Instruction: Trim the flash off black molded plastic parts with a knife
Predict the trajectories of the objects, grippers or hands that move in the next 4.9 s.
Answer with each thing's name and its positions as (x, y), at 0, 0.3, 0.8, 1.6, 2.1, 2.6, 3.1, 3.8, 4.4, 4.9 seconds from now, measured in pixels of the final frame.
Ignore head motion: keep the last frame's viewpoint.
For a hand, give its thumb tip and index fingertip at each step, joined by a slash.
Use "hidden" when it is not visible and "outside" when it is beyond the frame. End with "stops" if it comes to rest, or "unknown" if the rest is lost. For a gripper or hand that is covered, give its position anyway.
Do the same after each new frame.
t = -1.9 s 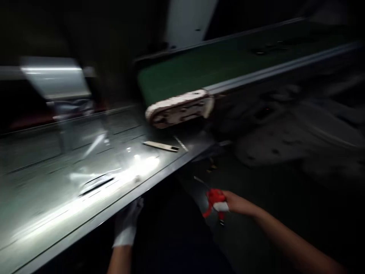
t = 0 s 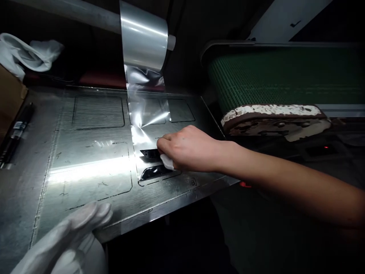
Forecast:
beige knife marked A06: hidden hidden (211, 148) (201, 160) (158, 158) (181, 157) (205, 145) (208, 146) stops
black molded plastic part: (156, 173) (156, 173) (156, 173) (156, 173) (156, 173) (156, 173) (162, 171) (149, 272) outside hidden
right hand: (172, 151)/(170, 151) (170, 152)/(169, 155) (208, 163)/(205, 162) (220, 169)/(203, 155) (174, 156)/(160, 157) (201, 154)/(186, 155) (223, 158)/(211, 140) outside outside/(129, 273) (180, 204)/(178, 204)

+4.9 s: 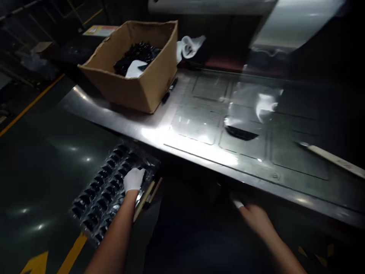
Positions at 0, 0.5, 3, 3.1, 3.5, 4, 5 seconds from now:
black molded plastic part: (241, 133) (242, 138) (237, 147) stops
black molded plastic part: hidden hidden outside outside (255, 219) (260, 223) (289, 246)
left hand: (143, 167)/(140, 172) (259, 145)/(257, 143) outside (364, 244)/(360, 219) (252, 212)/(266, 201) (250, 216)/(263, 203) (299, 256)/(291, 234)
right hand: (235, 200)/(231, 201) (247, 200)/(247, 198) unknown

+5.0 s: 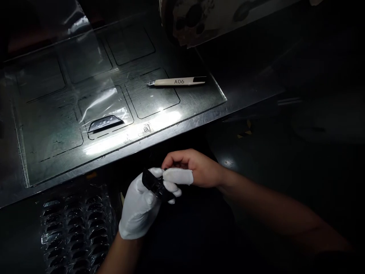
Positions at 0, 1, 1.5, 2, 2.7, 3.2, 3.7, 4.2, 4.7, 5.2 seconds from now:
beige knife marked A06: (178, 81) (178, 81) (178, 81) (170, 88) (150, 174) (146, 176) (146, 177) (165, 163) (157, 156) hidden
black molded plastic part: (157, 186) hidden hidden (118, 185) (130, 187) (125, 191) (122, 186) (133, 177) (148, 179) (148, 185)

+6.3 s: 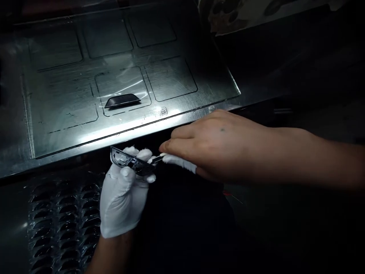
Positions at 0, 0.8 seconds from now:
beige knife marked A06: (160, 158) (169, 147)
black molded plastic part: (132, 161) (139, 151)
left hand: (129, 160)/(130, 148) (152, 149)/(140, 140)
right hand: (185, 152)/(171, 156) (191, 143)/(179, 148)

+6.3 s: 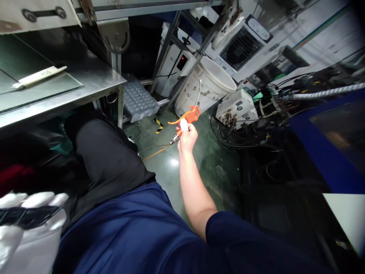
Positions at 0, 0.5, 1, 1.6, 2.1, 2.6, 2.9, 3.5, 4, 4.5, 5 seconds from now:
orange air blow gun: (189, 118) (195, 120) (151, 119) (100, 146) (102, 141) (130, 110) (135, 109) (120, 102) stops
black molded plastic part: hidden hidden (48, 189) hidden hidden (63, 178) (56, 186) (27, 163) outside outside outside
right hand: (183, 120)/(181, 126) (189, 123)/(187, 129) (143, 125)/(142, 122) (95, 150)/(112, 146) (96, 149)/(111, 145) (127, 113)/(127, 114) (130, 112)/(132, 110) (94, 119)/(98, 121) outside outside outside

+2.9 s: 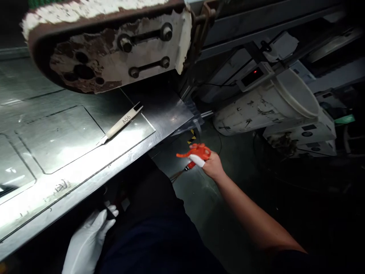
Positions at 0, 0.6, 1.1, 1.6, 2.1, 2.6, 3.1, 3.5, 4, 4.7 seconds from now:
orange air blow gun: (197, 153) (179, 139) (179, 139) (179, 139) (179, 139) (179, 139) (179, 139) hidden hidden hidden
beige knife marked A06: (121, 124) (121, 124) (121, 124) (121, 124) (116, 128) (112, 132) (128, 122) (10, 166) (11, 176) (95, 117)
black molded plastic part: (108, 212) (100, 221) (71, 248) outside outside outside stops
left hand: (105, 210)/(108, 205) (88, 234)/(95, 213) outside/(52, 251) unknown
right hand: (191, 157)/(190, 150) (153, 160)/(155, 159) outside outside outside (84, 142)/(74, 140) (109, 131)/(103, 125) (13, 164)/outside outside (121, 129)/(82, 112)

